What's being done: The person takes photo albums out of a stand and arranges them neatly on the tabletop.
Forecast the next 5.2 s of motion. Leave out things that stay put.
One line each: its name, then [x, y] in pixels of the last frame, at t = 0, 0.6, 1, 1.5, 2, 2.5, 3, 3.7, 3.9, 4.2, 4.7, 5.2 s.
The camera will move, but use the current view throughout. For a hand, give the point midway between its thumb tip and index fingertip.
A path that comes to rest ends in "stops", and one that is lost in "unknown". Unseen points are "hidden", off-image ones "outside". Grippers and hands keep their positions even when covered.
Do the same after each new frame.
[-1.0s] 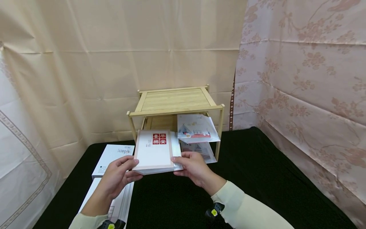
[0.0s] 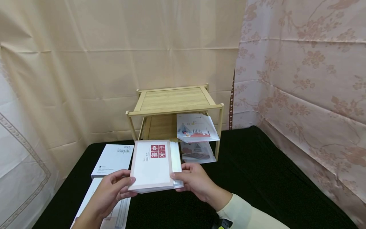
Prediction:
album stack with red Chinese characters: [154, 165] [151, 178] [151, 183] [150, 190] [150, 193] stops
left hand: [136, 173] [134, 186] [134, 193] [133, 199] [134, 201] [133, 202] [135, 204] [134, 207] [134, 207] [134, 207] [132, 204] [136, 189]
right hand: [173, 173] [170, 186] [169, 192] [168, 199] [168, 204] [168, 204] [169, 206] [171, 206] [172, 205] [172, 205] [174, 203] [179, 197]

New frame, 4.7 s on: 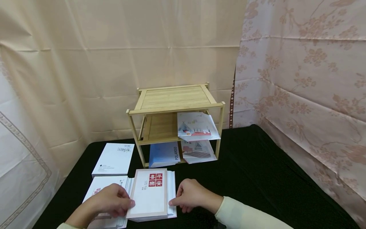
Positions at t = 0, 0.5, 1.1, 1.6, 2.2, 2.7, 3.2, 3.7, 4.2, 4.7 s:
album stack with blue tent cover: [197, 126] [197, 126] [197, 126] [197, 126] [197, 126] [197, 126] [197, 127] [197, 130] [197, 131] [197, 134]
left hand: [133, 202] [137, 188] [158, 166] [171, 154] [179, 141] [184, 135] [184, 138] [186, 138] [188, 139] [188, 141]
right hand: [175, 202] [180, 196] [195, 172] [207, 154] [214, 140] [213, 137] [213, 140] stops

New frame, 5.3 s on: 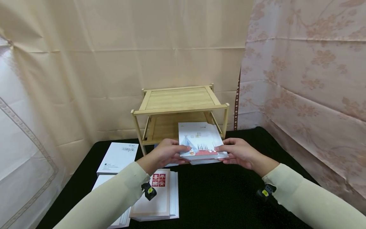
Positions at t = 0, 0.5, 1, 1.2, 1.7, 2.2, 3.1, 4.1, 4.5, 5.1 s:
album stack with blue tent cover: [201, 141] [200, 147] [199, 153] [199, 157] [198, 166] [198, 177] [197, 191] [197, 195] stops
left hand: [190, 148] [188, 154] [186, 163] [186, 166] [185, 176] [184, 188] [184, 206] [181, 211] [180, 211] [179, 205]
right hand: [218, 146] [218, 152] [217, 161] [217, 164] [217, 173] [217, 185] [216, 198] [215, 203] stops

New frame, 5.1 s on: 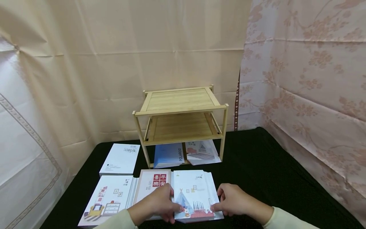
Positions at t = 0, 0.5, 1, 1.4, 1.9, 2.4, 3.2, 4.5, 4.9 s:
left hand: [180, 204] [173, 186] [167, 175] [163, 169] [160, 164] [159, 162] [166, 160] [190, 154] [189, 153]
right hand: [215, 202] [206, 189] [194, 177] [190, 171] [184, 169] [182, 165] [196, 161] [218, 157] [217, 158]

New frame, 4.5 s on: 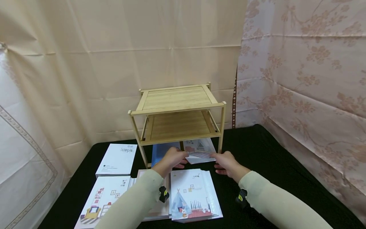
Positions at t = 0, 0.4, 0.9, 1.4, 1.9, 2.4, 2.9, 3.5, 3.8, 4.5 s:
album stack with pink armchair cover: [200, 150] [199, 150] [200, 151] [200, 152] [202, 157] [206, 164] [210, 172] [220, 178] [226, 181] [234, 186]
left hand: [188, 153] [187, 152] [189, 154] [187, 158] [189, 164] [193, 173] [197, 183] [206, 191] [213, 193] [222, 196]
right hand: [216, 156] [215, 156] [215, 158] [214, 159] [218, 165] [223, 173] [229, 181] [240, 190] [247, 192] [256, 198]

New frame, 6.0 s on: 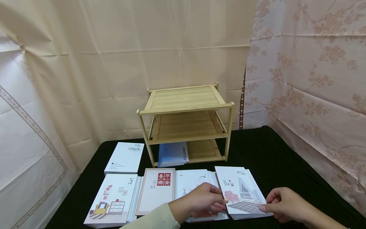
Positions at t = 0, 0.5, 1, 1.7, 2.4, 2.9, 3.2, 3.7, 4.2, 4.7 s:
blue album stack: [173, 153] [173, 153] [173, 153] [173, 153] [174, 153] [174, 153] [174, 153] [174, 153] [176, 153] [181, 153]
left hand: [226, 198] [212, 186] [192, 168] [173, 155] [166, 149] [168, 147] [168, 148] [168, 149] [168, 148] [171, 153]
right hand: [263, 204] [255, 194] [229, 182] [203, 165] [189, 158] [189, 153] [188, 153] [187, 153] [191, 153] [193, 155]

